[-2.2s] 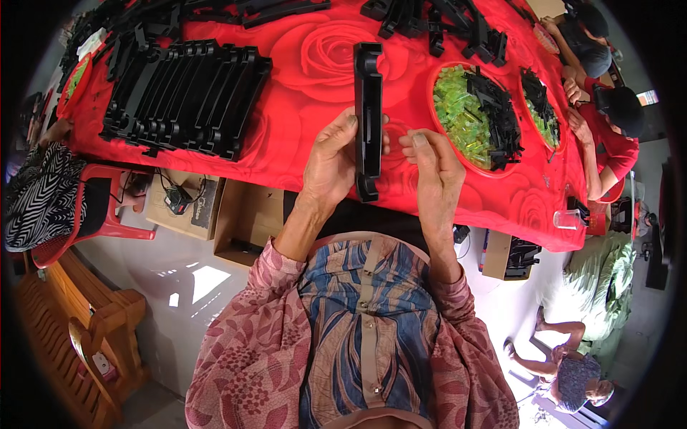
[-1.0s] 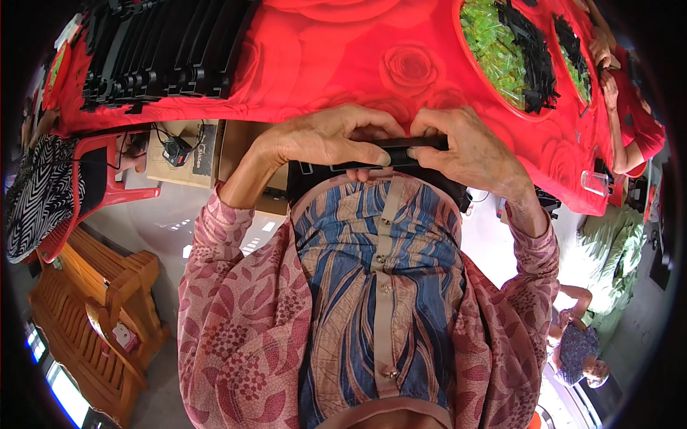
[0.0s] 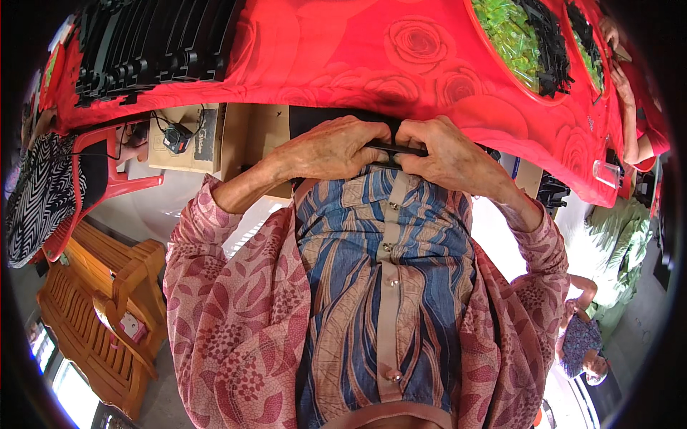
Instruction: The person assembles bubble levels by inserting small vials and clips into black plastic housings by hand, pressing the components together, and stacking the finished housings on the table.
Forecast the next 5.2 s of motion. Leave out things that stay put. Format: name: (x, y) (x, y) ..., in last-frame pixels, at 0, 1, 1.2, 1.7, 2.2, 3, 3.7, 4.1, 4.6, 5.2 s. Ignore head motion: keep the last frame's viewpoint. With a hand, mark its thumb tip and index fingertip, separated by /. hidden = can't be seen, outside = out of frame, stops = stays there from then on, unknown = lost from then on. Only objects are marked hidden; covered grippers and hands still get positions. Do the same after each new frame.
black plastic level housing: (384, 153) (386, 145) (385, 146) (381, 148) (380, 152) (385, 146) (378, 134) (373, 134) (372, 129) (357, 140)
left hand: (380, 154)/(380, 148) (379, 149)/(381, 143) (378, 149)/(386, 141) (373, 152)/(385, 142) (377, 156)/(386, 148) (381, 151)/(386, 143) (344, 142)/(379, 114) (351, 139)/(378, 117) (349, 132)/(368, 113) (341, 158)/(359, 115)
right hand: (405, 156)/(408, 149) (409, 153)/(405, 140) (415, 150)/(409, 129) (418, 173)/(410, 154) (429, 184)/(407, 164) (433, 169)/(412, 153) (446, 138)/(424, 129) (443, 137)/(420, 125) (438, 135)/(420, 120) (399, 152)/(382, 133)

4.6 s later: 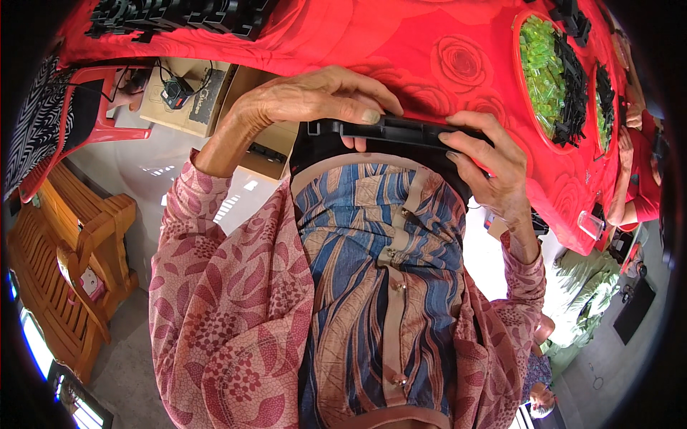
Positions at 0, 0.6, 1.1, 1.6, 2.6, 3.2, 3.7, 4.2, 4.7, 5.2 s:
black plastic level housing: (397, 131) (382, 138) (369, 137) (370, 144) (449, 114) (421, 80) (442, 89) (447, 90) (430, 37) (424, 73)
left hand: (380, 128)/(394, 114) (361, 152)/(387, 114) (363, 163)/(395, 109) (366, 171)/(401, 123) (405, 135)/(408, 106) (408, 103)/(411, 82) (403, 110)/(416, 73) (409, 107)/(433, 73) (414, 60)/(424, 65) (417, 84)/(420, 96)
right hand: (457, 154)/(447, 135) (420, 161)/(412, 139) (390, 157)/(398, 150) (393, 168)/(390, 160) (504, 87)/(503, 73) (496, 100)/(503, 91) (446, 107)/(452, 103) (449, 107)/(454, 106) (473, 98)/(480, 91) (465, 99)/(465, 91)

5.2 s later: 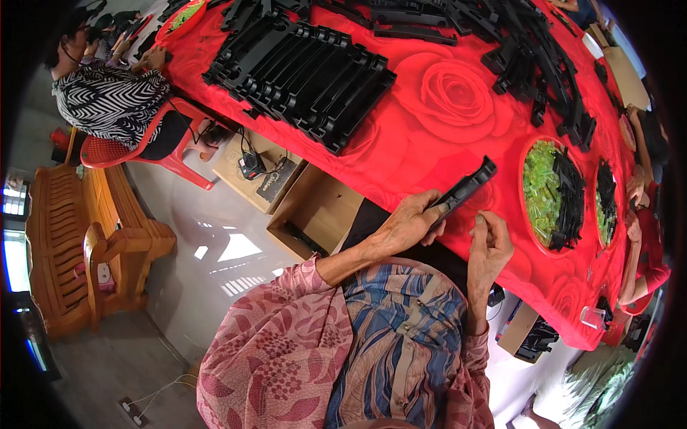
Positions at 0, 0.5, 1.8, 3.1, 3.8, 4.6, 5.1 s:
black plastic level housing: (451, 199) (419, 165) (316, 70) hidden hidden hidden hidden
black plastic level housing: (414, 34) (414, 34) (414, 34) (414, 34) (414, 34) (462, 92) (501, 178)
left hand: (445, 208)/(446, 217) (412, 192)/(411, 164) (338, 73)/(329, 59) (492, 105)/(485, 82) (421, 43)/(416, 28) (447, 93)/(460, 78) (461, 180)/(488, 163)
right hand: (479, 219)/(480, 213) (470, 216)/(471, 213) (465, 216)/(468, 213) (460, 214)/(463, 211) (460, 215)/(463, 212) (470, 216)/(472, 212) (484, 227)/(508, 218)

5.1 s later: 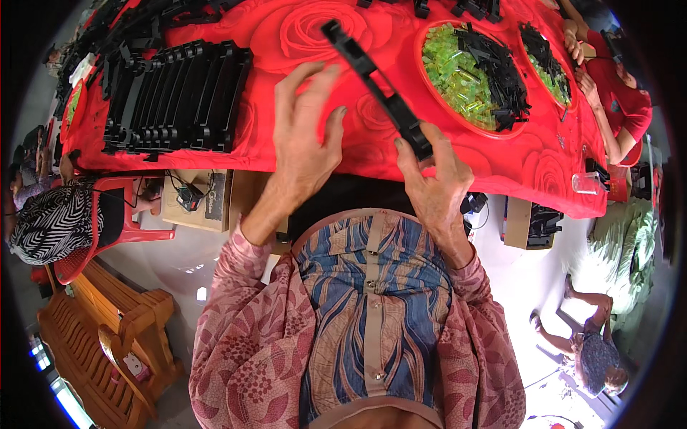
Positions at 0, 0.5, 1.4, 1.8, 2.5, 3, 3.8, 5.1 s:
black plastic level housing: (378, 88) (354, 97) (387, 187) (360, 145) (349, 152) (356, 155) (333, 185) (366, 164)
small green bubble vial: hidden hidden hidden hidden hidden (381, 145) (384, 166) (370, 162)
left hand: (342, 113)/(353, 81) (315, 99)/(363, 96) (354, 181)/(390, 193) (337, 151)/(364, 145) (341, 165)/(362, 161) (347, 170)/(355, 161) (362, 186)/(351, 152) (345, 178)/(364, 160)
right hand: (398, 146)/(419, 124) (393, 148)/(413, 125) (425, 146)/(416, 127) (467, 97)/(470, 86) (474, 85)/(479, 80) (396, 147)/(395, 136) (402, 168)/(402, 150) (380, 159)/(382, 150)

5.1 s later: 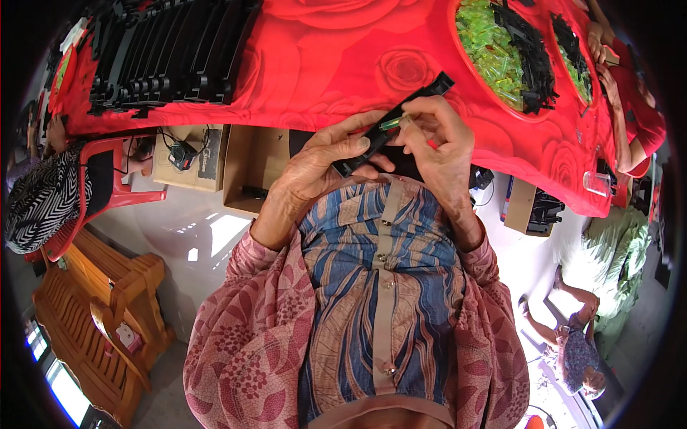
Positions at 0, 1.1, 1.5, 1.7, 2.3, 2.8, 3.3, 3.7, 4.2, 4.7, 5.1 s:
black plastic level housing: (391, 124) (398, 117) (397, 117) (397, 117) (399, 118) (400, 118) (401, 120) (400, 119) (397, 125) (372, 145) (377, 161)
left hand: (365, 138)/(383, 121) (381, 158)/(391, 126) (382, 158)/(392, 124) (382, 160)/(391, 126) (381, 160)/(392, 127) (382, 157)/(393, 126) (384, 164)/(396, 127) (380, 164)/(395, 128) (373, 163)/(391, 134) (347, 168)/(372, 139) (362, 179)/(374, 157)
right hand: (404, 121)/(407, 112) (412, 119)/(417, 115) (409, 123)/(413, 116) (410, 122)/(414, 117) (412, 122)/(414, 115) (413, 119)/(413, 112) (416, 135)/(413, 120) (409, 132)/(410, 117) (405, 148)/(411, 127) (414, 145)/(416, 119) (404, 172)/(401, 155)

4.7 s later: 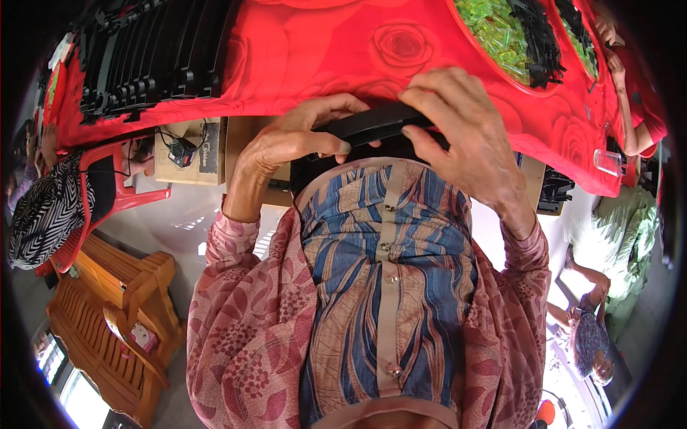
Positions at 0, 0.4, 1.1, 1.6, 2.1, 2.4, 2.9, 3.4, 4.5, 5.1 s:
black plastic level housing: (370, 127) (377, 143) (379, 143) (381, 155) (379, 148) (379, 147) stops
left hand: (345, 152)/(371, 119) (362, 163)/(374, 139) (361, 151)/(365, 134) (359, 156)/(369, 140) (357, 156)/(370, 144) (364, 155)/(371, 149) (363, 152)/(373, 136) (364, 152)/(373, 133) (366, 151)/(378, 129) (362, 151)/(373, 135)
right hand: (415, 123)/(415, 96) (406, 153)/(402, 135) (396, 161)/(396, 139) (396, 164)/(397, 145) (406, 158)/(399, 146) (397, 160)/(398, 143) stops

